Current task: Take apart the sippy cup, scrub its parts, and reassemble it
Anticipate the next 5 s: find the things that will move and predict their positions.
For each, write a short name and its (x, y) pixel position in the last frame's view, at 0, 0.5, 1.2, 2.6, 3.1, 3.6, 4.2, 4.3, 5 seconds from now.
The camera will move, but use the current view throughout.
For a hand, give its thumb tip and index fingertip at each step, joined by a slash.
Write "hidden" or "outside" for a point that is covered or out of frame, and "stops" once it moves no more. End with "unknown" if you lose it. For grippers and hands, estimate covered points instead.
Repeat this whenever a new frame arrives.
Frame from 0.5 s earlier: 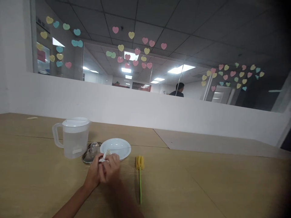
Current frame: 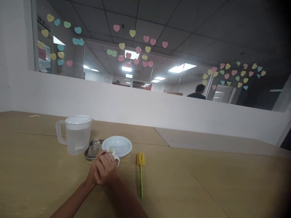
right hand: (96, 168)/(95, 162) (95, 170)/(94, 163) (111, 157)/(114, 147) (107, 158)/(113, 145) (107, 156)/(113, 146) (106, 155)/(112, 146) (106, 155)/(110, 147) stops

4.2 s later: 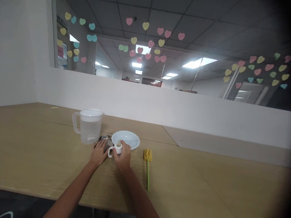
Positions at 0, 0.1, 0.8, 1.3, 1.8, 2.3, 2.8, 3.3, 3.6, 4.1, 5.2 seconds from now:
clear dome cap: (105, 140) (105, 140) (105, 141) (106, 140) (106, 141) (105, 142) (108, 144) (117, 148) (117, 146) (120, 144) (119, 142)
left hand: (108, 147)/(107, 141) (108, 148)/(107, 142) (110, 150)/(109, 141) (110, 151)/(109, 143) (110, 150)/(107, 139) (109, 148)/(106, 140) (107, 147)/(106, 137) (113, 153)/(113, 143) (115, 154)/(111, 139) (116, 154)/(115, 141) (118, 153)/(118, 147)
right hand: (115, 148)/(120, 141) (115, 148)/(119, 141) (115, 148)/(119, 142) (115, 148)/(118, 142) (115, 148)/(118, 142) (115, 148)/(118, 142) (115, 149)/(120, 140) (114, 154)/(119, 141) (115, 151)/(122, 139) (117, 147)/(121, 144) (118, 148)/(121, 148)

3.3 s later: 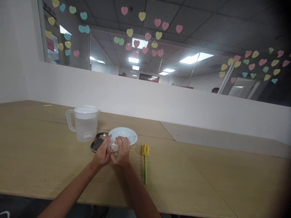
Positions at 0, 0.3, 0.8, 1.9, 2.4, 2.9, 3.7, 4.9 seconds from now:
white screw collar with nipple: (114, 147) (114, 146) (118, 144) stops
clear dome cap: (113, 145) (114, 143) (117, 141) (117, 139) (119, 140) (121, 140) (129, 140) (127, 139)
left hand: (110, 150)/(110, 140) (112, 150)/(108, 136) (114, 151)/(112, 137) (115, 150)/(116, 143) (117, 153)/(115, 139) stops
right hand: (111, 151)/(116, 138) (112, 147)/(119, 135) (114, 144)/(119, 141) (115, 144)/(119, 144) (116, 144)/(122, 136) (117, 142)/(125, 136) (130, 141)/(132, 133) (128, 139)/(129, 134)

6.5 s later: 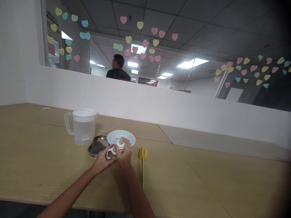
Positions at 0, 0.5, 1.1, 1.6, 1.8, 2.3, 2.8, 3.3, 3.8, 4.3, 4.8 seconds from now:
white screw collar with nipple: (121, 144) (119, 143) (123, 140) (136, 138) (140, 139) (139, 141) (129, 141) (128, 141) (130, 142) (128, 140) (126, 144)
right hand: (117, 145)/(121, 138) (115, 145)/(119, 137) (117, 143)/(121, 135) (132, 136)/(134, 135) (138, 137)/(138, 137) (135, 138)/(138, 138) (125, 141)/(129, 137) (125, 141)/(128, 141) (129, 144)/(127, 141) (129, 143)/(128, 136) (125, 143)/(125, 141)

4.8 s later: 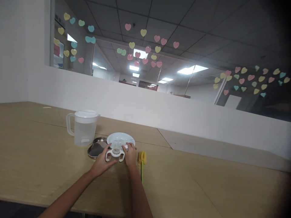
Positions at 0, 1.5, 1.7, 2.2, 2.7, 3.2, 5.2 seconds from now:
clear pitcher with white lid: (85, 128) (84, 128) (88, 123) (102, 126) (101, 127) (100, 128) (80, 130)
left hand: (116, 159)/(111, 144) (73, 121)/(72, 124) (79, 114)/(76, 116) (99, 114)/(98, 113) (99, 115)/(98, 114) (98, 115)/(97, 113) (69, 124)/(65, 125)
right hand: (125, 146)/(125, 144) (135, 146)/(133, 144) stops

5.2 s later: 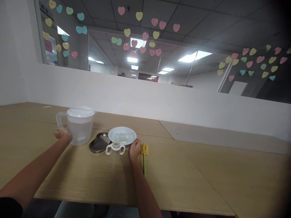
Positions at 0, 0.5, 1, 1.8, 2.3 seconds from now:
yellow sponge brush with green handle: (144, 159) (145, 156) (146, 154) (142, 141) (139, 139)
right hand: (136, 140)/(135, 139) (143, 139)/(144, 136) (145, 149)/(144, 149) (141, 143)/(141, 140) (138, 142)/(139, 138)

